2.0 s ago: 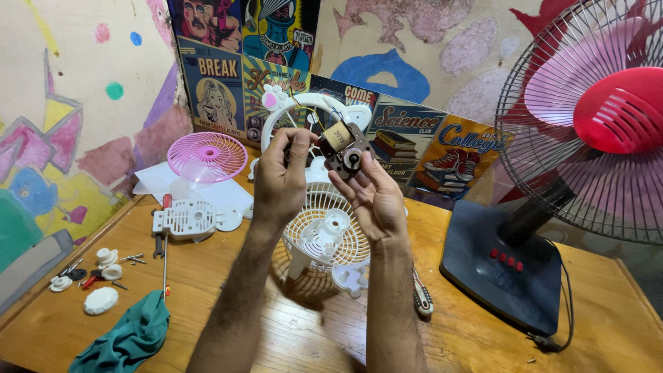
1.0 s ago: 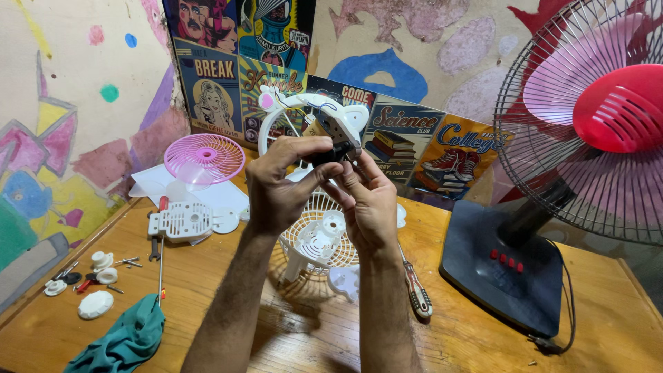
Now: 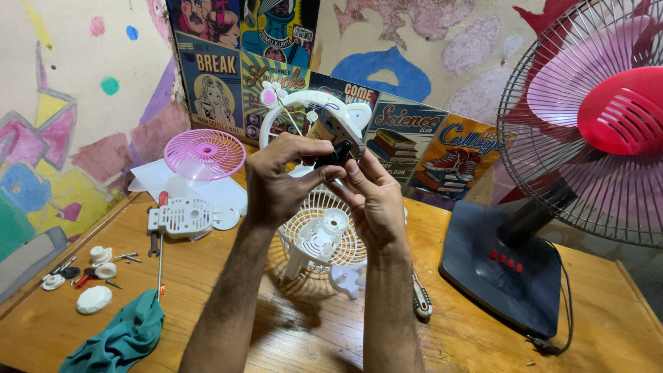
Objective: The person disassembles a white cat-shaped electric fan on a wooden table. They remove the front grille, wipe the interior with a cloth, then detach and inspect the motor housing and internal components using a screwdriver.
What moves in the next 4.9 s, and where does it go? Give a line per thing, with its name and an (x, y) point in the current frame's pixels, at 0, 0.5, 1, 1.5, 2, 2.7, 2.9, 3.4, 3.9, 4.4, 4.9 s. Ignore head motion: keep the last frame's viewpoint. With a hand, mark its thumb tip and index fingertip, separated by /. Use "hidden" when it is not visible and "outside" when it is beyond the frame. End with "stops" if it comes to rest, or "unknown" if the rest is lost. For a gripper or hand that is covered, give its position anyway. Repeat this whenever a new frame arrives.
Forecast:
small metal fan motor: (338, 133) (340, 136) (351, 146) (345, 152) (312, 187) (308, 180) (310, 184) (308, 180) (310, 178) (313, 167) (310, 164)
black motor end bracket: (334, 156) (338, 158) (345, 154) (338, 159) (313, 198) (306, 195) (309, 198) (307, 195) (309, 194) (312, 182) (307, 180)
left hand: (339, 170)/(327, 146) (341, 170)/(330, 152) (355, 181)/(334, 171) (341, 185)/(329, 167) (325, 221)/(331, 172) (317, 213)/(316, 163) (316, 215)/(315, 166) (317, 214)/(311, 160) (321, 212)/(318, 162) (322, 197)/(319, 147) (322, 196)/(316, 146)
right hand: (354, 163)/(349, 144) (357, 166)/(352, 146) (349, 168)/(358, 143) (342, 174)/(356, 141) (308, 208)/(340, 167) (327, 203)/(331, 165) (325, 200)/(334, 162) (323, 202)/(332, 157) (325, 202)/(337, 166) (326, 191)/(336, 158) (326, 184)/(339, 159)

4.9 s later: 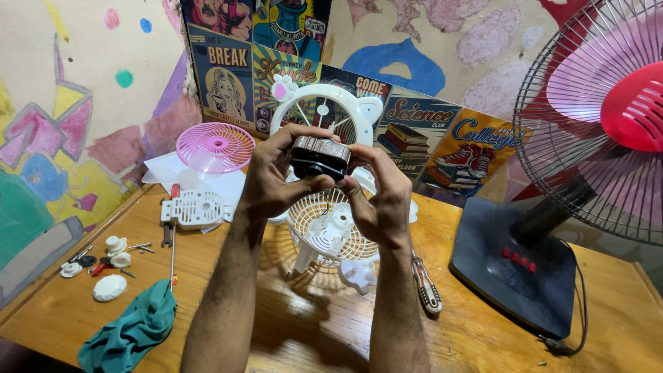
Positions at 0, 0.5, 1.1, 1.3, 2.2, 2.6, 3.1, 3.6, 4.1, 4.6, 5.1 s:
small metal fan motor: (320, 153) (325, 150) (340, 154) (335, 154) (338, 164) (333, 157) (317, 161) (315, 165) (320, 166) (324, 157) (340, 159)
black motor end bracket: (317, 170) (322, 165) (339, 167) (335, 169) (337, 179) (332, 170) (315, 175) (312, 178) (318, 181) (324, 172) (340, 174)
left hand: (331, 186)/(327, 135) (338, 177)/(325, 132) (339, 181)/(336, 131) (337, 185)/(334, 132) (337, 192)/(339, 143) (334, 183)/(333, 132) (325, 191)/(328, 142) (322, 199)/(327, 148) (330, 188)/(327, 144) (334, 186)/(328, 133) (328, 189)/(324, 139)
right hand: (336, 174)/(349, 149) (336, 178)/(344, 142) (362, 174)/(360, 139) (354, 177)/(354, 138) (351, 187)/(355, 146) (342, 180)/(350, 140) (328, 190)/(341, 143) (331, 181)/(342, 150) (324, 183)/(336, 147) (333, 175)/(344, 141) (361, 179)/(360, 141)

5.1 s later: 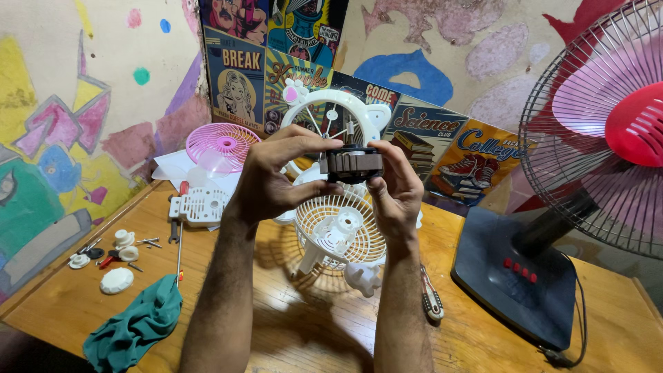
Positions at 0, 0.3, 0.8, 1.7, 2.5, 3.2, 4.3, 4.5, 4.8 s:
small metal fan motor: (352, 163) (354, 162) (358, 147) (209, 178) (82, 246) (93, 241) (151, 175) (152, 172) (158, 177)
black motor end bracket: (351, 177) (353, 176) (355, 160) (203, 195) (84, 264) (98, 259) (159, 196) (161, 191) (165, 195)
small metal wrench: (174, 232) (174, 232) (174, 232) hidden (151, 241) (146, 239) (176, 194) stops
left hand: (339, 192)/(338, 143) (339, 189)/(337, 142) (341, 157)/(321, 137) (210, 200)/(197, 169) (103, 266)/(70, 256) (111, 262)/(84, 256) (172, 196)/(144, 189) (173, 194)/(146, 185) (176, 197)/(152, 190)
right hand: (371, 183)/(372, 146) (371, 183)/(374, 146) (363, 166)/(382, 138) (238, 223)/(233, 207) (170, 246)/(160, 232) (152, 234)/(152, 228) (187, 199)/(185, 191) stops

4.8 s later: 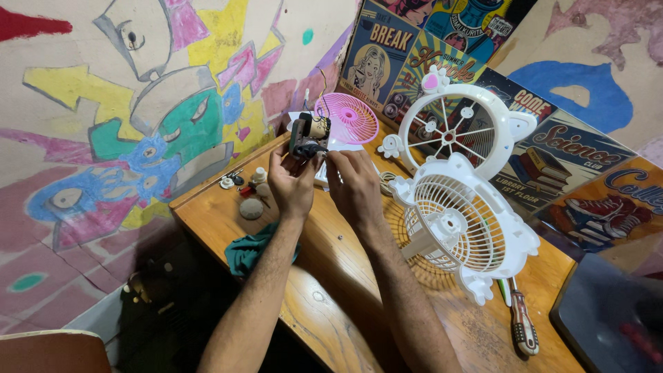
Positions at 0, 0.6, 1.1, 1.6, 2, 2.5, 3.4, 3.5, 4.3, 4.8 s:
right hand: (330, 161)/(333, 154) (327, 167)/(328, 149) (328, 165)/(335, 153) (330, 159)/(341, 157) (335, 161)/(337, 154) (332, 157)/(344, 167) (333, 164)/(339, 160) stops

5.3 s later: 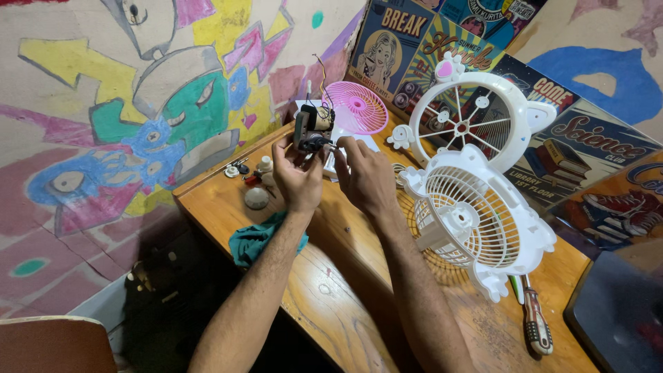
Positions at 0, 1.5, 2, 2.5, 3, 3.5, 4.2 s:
small metal fan motor: (314, 124) (325, 126) (316, 127) (328, 131) (319, 129) (323, 129) (325, 133)
small metal wrench: (334, 147) (342, 159) (332, 147) (338, 156) (332, 154) (338, 152) (335, 157)
left hand: (325, 147)/(300, 135) (332, 154)/(308, 133) (325, 147)/(302, 140) (332, 157)/(311, 137) (328, 153)/(306, 139) (332, 156)/(309, 141) (334, 158)/(312, 142)
right hand: (334, 154)/(343, 147) (347, 144)/(345, 166) (331, 158)/(341, 151) (342, 151)/(346, 161) (338, 152)/(343, 154) (344, 145)/(342, 166) (344, 146)/(345, 160)

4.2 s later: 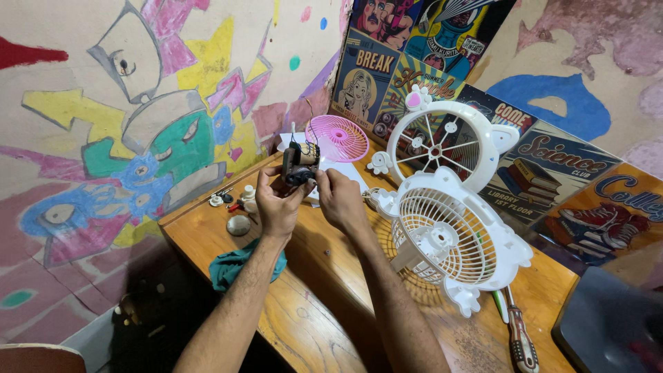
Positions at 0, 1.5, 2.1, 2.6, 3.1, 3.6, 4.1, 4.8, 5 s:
small metal fan motor: (301, 160) (304, 162) (303, 160) (305, 161) (304, 162) (305, 160) (309, 161) (305, 158) (289, 151)
left hand: (310, 182)/(290, 169) (311, 182)/(293, 171) (309, 181)/(291, 171) (312, 184)/(293, 170) (311, 183)/(294, 169) (314, 184)/(294, 171) (316, 184)/(297, 171) (313, 182)/(292, 167) (298, 175)/(279, 162)

